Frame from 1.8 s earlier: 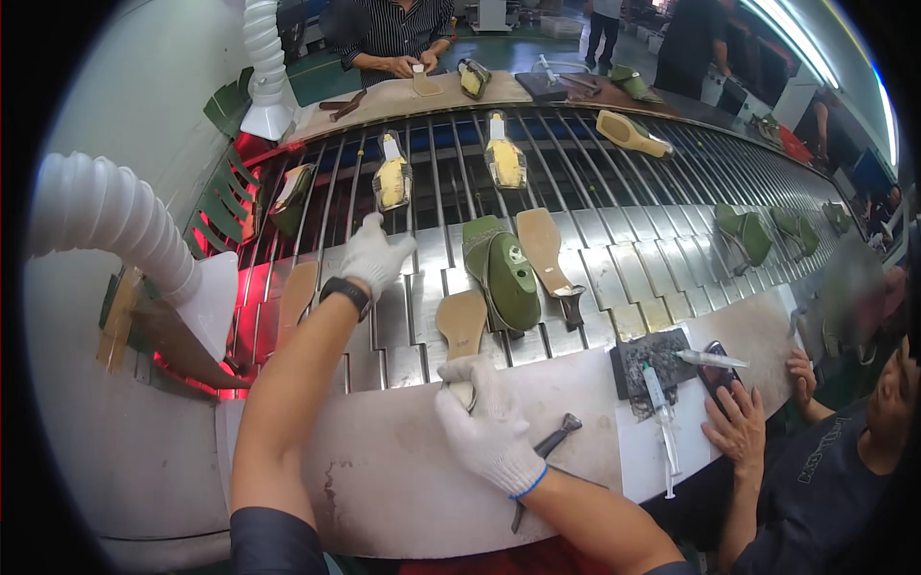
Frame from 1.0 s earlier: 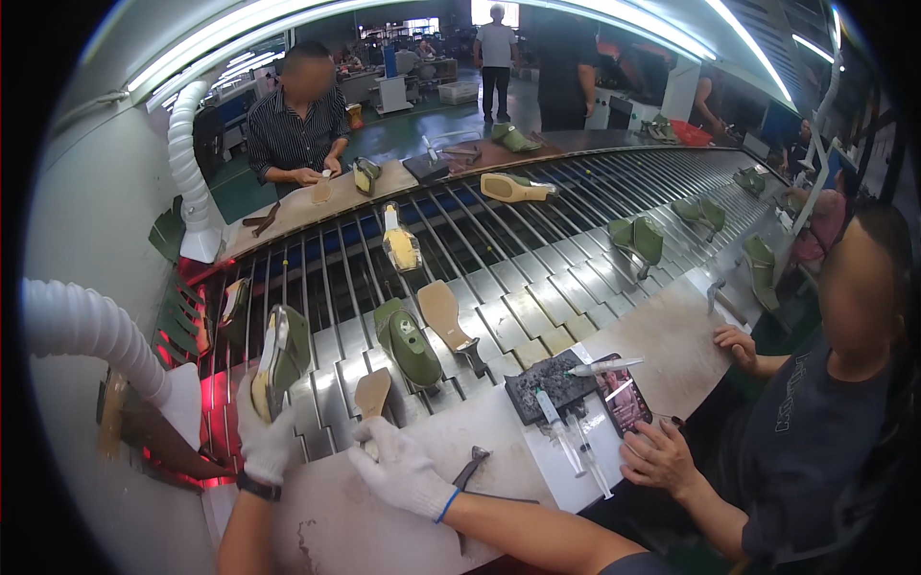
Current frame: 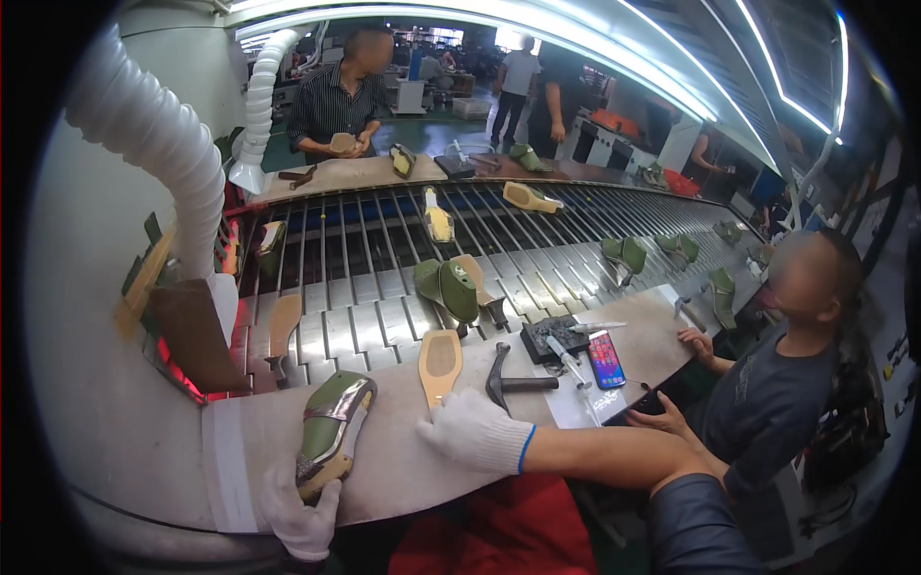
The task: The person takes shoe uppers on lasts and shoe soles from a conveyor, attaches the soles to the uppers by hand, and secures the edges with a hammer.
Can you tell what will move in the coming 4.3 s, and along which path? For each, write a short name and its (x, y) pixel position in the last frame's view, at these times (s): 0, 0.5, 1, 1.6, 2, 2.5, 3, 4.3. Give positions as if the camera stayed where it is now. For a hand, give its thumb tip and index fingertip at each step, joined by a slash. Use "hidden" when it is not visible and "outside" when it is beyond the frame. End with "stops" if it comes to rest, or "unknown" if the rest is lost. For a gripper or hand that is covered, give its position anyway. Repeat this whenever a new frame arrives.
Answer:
green shoe upper on a last: (332, 431) (335, 434) (329, 434) (310, 451) (378, 467) (382, 453) (359, 456) (383, 427)
tan sole with silver heel: (439, 377) (436, 375) (427, 392) (472, 508) (478, 501) (417, 495) (401, 490) (393, 475)
left hand: (330, 489)/(286, 457) (333, 491)/(286, 460) (317, 487)/(267, 456) (269, 435)/(246, 391) (333, 436)/(320, 377) (384, 451)/(386, 393) (424, 519)/(389, 408) (315, 427)/(369, 398)
right hand: (441, 434)/(440, 421) (419, 398)/(421, 421) (412, 435)/(419, 431) (487, 519)/(472, 516) (474, 520)/(460, 517) (418, 511)/(410, 528) (413, 515)/(388, 518) (401, 485)/(378, 491)

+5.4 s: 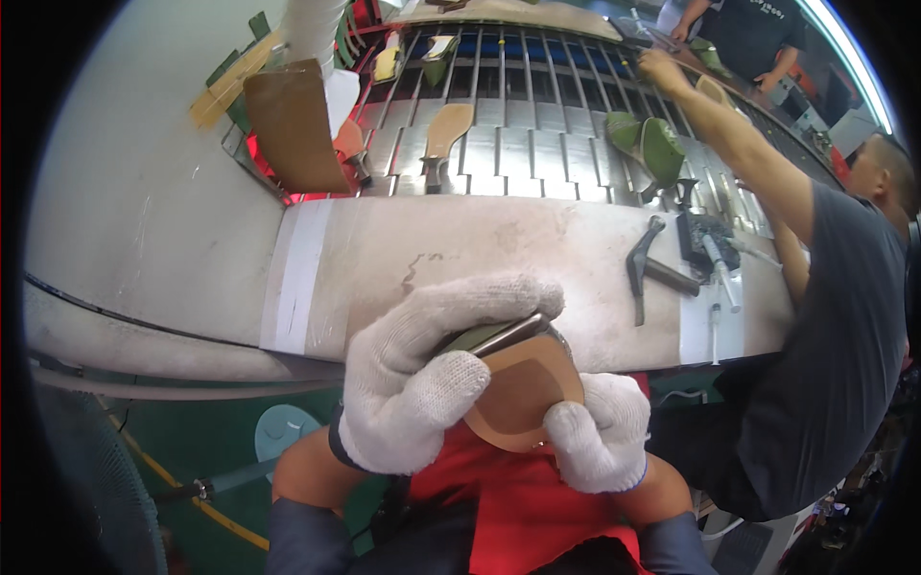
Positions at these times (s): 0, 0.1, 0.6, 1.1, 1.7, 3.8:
green shoe upper on a last: (497, 336) (481, 350) (464, 346) (491, 342) (472, 325) (474, 311)
tan sole with silver heel: (521, 394) (497, 404) (434, 406) (444, 393) (499, 315) (504, 328)
left hand: (479, 364)/(515, 291) (455, 372)/(484, 304) (405, 339)/(391, 316) (390, 311)/(404, 316) (370, 246)/(413, 229) (505, 198)/(530, 217)
right hand: (540, 407)/(537, 412) (513, 422)/(518, 423) (465, 427)/(474, 419) (477, 412)/(507, 397) (591, 350)/(574, 326) (503, 261)/(502, 235)

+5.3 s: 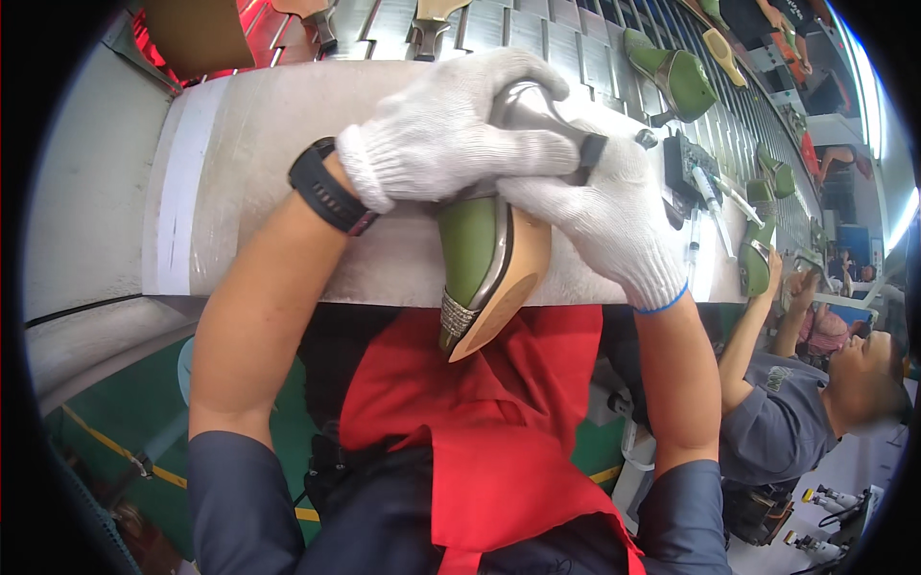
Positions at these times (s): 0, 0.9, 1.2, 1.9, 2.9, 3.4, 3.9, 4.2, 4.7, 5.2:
green shoe upper on a last: (482, 223) (436, 244) (438, 241) (444, 235) (444, 220) (438, 230) (504, 203) (502, 202) (505, 206) (519, 185)
tan sole with silver heel: (521, 252) (459, 278) (457, 274) (454, 272) (463, 262) (497, 240) (527, 220) (529, 203) (532, 201) (544, 177)
dark cobbler's hammer: (659, 194) (659, 194) (659, 194) (659, 194) (659, 194) (659, 194) (659, 194) (609, 208) (618, 258) (652, 226)
left hand: (548, 138)/(550, 104) (434, 291)/(428, 249) (437, 284)/(428, 256) (428, 272)/(421, 259) (430, 287)/(436, 257) (445, 266)/(435, 216) (468, 259)/(492, 157) (494, 243)/(526, 126) (477, 248)/(531, 152) (493, 263)/(546, 172)
right hand: (496, 181)/(532, 139) (475, 275)/(484, 246) (480, 275)/(491, 256) (474, 279)/(497, 260) (480, 279)/(483, 226) (460, 268)/(456, 231) (627, 198)/(631, 163) (621, 214)/(618, 166) (580, 237)/(568, 210) (599, 236)/(606, 182)

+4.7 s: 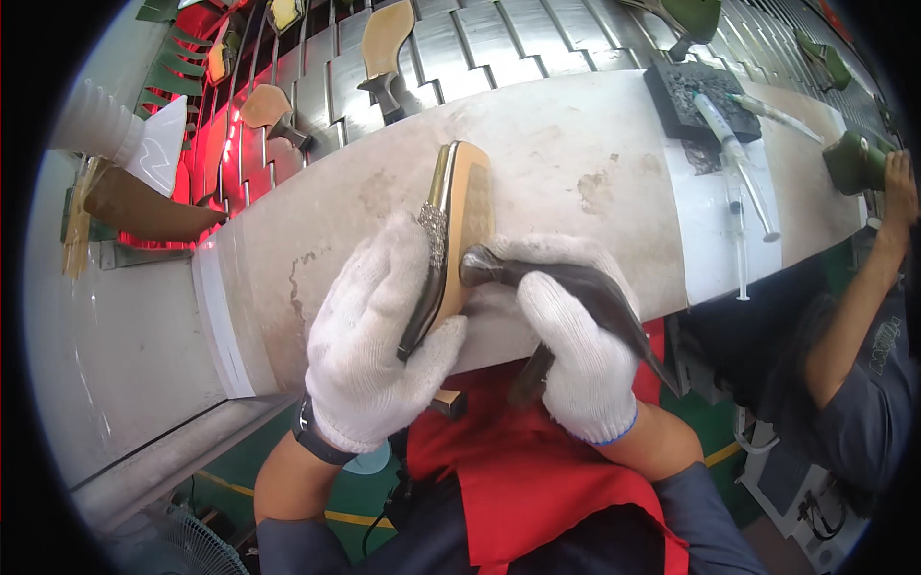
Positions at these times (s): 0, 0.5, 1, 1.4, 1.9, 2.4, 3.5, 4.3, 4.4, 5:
green shoe upper on a last: (427, 280) (434, 252) (424, 265) (409, 295) (409, 285) (408, 283) (409, 265) (235, 377) (241, 373) (263, 445)
tan sole with silver heel: (460, 259) (461, 228) (445, 258) (435, 283) (428, 307) (423, 316) (429, 263) (258, 378) (264, 375) (287, 432)
dark cobbler's hammer: (576, 299) (554, 283) (539, 131) (514, 359) (453, 422) (451, 445) (516, 207) (554, 323) outside outside
left hand: (430, 320)/(418, 220) (443, 335)/(431, 242) (433, 335)/(414, 238) (430, 334)/(388, 235) (423, 367)/(368, 261) (424, 370)/(368, 263) (430, 299)/(399, 187) (348, 425)/(176, 270) (354, 420)/(183, 269) (427, 530)/(320, 510)
right hand: (524, 283)/(506, 252) (492, 310)/(475, 240) (474, 164)/(463, 144) (462, 335)/(434, 292) (426, 400)/(412, 365) (422, 404)/(387, 381) (420, 236)/(421, 193) (471, 307)/(456, 234) outside outside

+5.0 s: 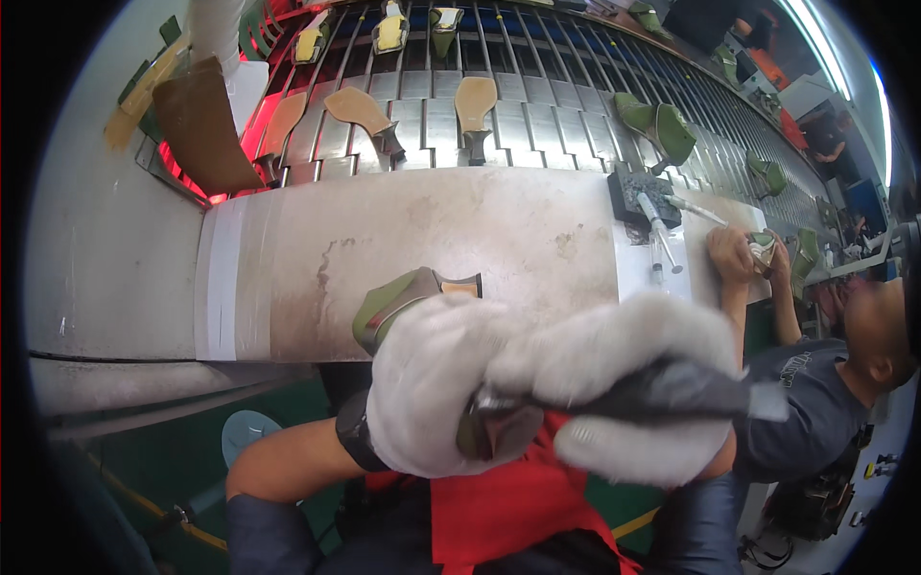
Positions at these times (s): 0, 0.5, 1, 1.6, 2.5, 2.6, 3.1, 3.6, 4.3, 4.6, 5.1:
green shoe upper on a last: (410, 313) (402, 300) (396, 297) (402, 297) (401, 311) (401, 311) (403, 312) (396, 296) (393, 292) (384, 289) (398, 343)
tan sole with silver heel: (460, 293) (443, 311) (441, 302) (447, 305) (437, 299) (437, 295) (443, 314) (431, 288) (435, 292) (426, 290) (377, 385)
dark cobbler's hammer: (648, 395) (530, 365) (499, 331) (506, 432) (488, 254) (476, 248) (460, 246) (493, 253) (491, 372) (512, 299) (498, 260)
left hand: (526, 402)/(511, 326) (459, 366)/(424, 335) (435, 358)/(432, 344) (448, 361)/(431, 340) (456, 360)/(442, 361) (456, 354)/(440, 362) (451, 367)/(440, 364) (458, 360)/(429, 335) (459, 352)/(432, 333) (454, 349)/(423, 320) (236, 305)/(302, 262)
right hand: (557, 449)/(564, 372) (504, 375)/(497, 351) (480, 371)/(469, 337) (483, 459)/(474, 427) (469, 308)/(463, 283) (459, 306)/(454, 278) (451, 287)/(453, 261) (462, 272)/(452, 274) (502, 410)/(485, 366) (508, 282)/(494, 258) (558, 354)/(454, 342)

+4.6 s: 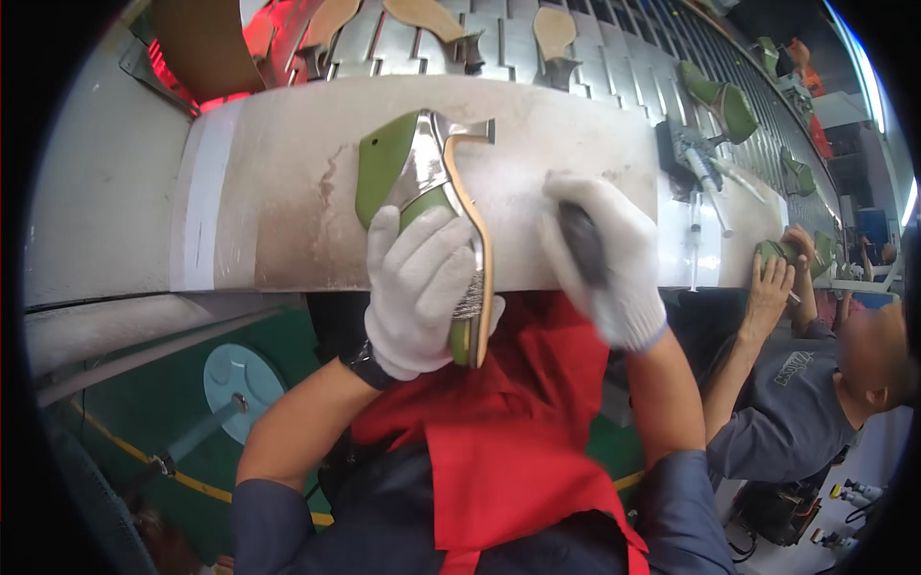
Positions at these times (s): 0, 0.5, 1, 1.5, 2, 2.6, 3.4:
green shoe upper on a last: (420, 208) (441, 280) (463, 361) (473, 371) (482, 396) (478, 389) (535, 265)
tan sole with silver heel: (475, 216) (407, 335) (364, 311) (396, 263) (433, 318) (452, 309) (478, 298)
dark cobbler's hammer: (581, 241) (571, 192) stops
left hand: (496, 292)/(472, 252) (217, 220)/(320, 158) (253, 280)/(417, 202) (334, 325)/(397, 186) (405, 402)/(408, 253) (435, 346)/(420, 315) (363, 263)/(363, 234)
right hand: (566, 221)/(556, 191) (625, 314)/(498, 284) (523, 455)/(495, 370) (509, 440)/(523, 410) (511, 454)/(508, 451) (519, 460)/(510, 423) (632, 339)/(581, 272)

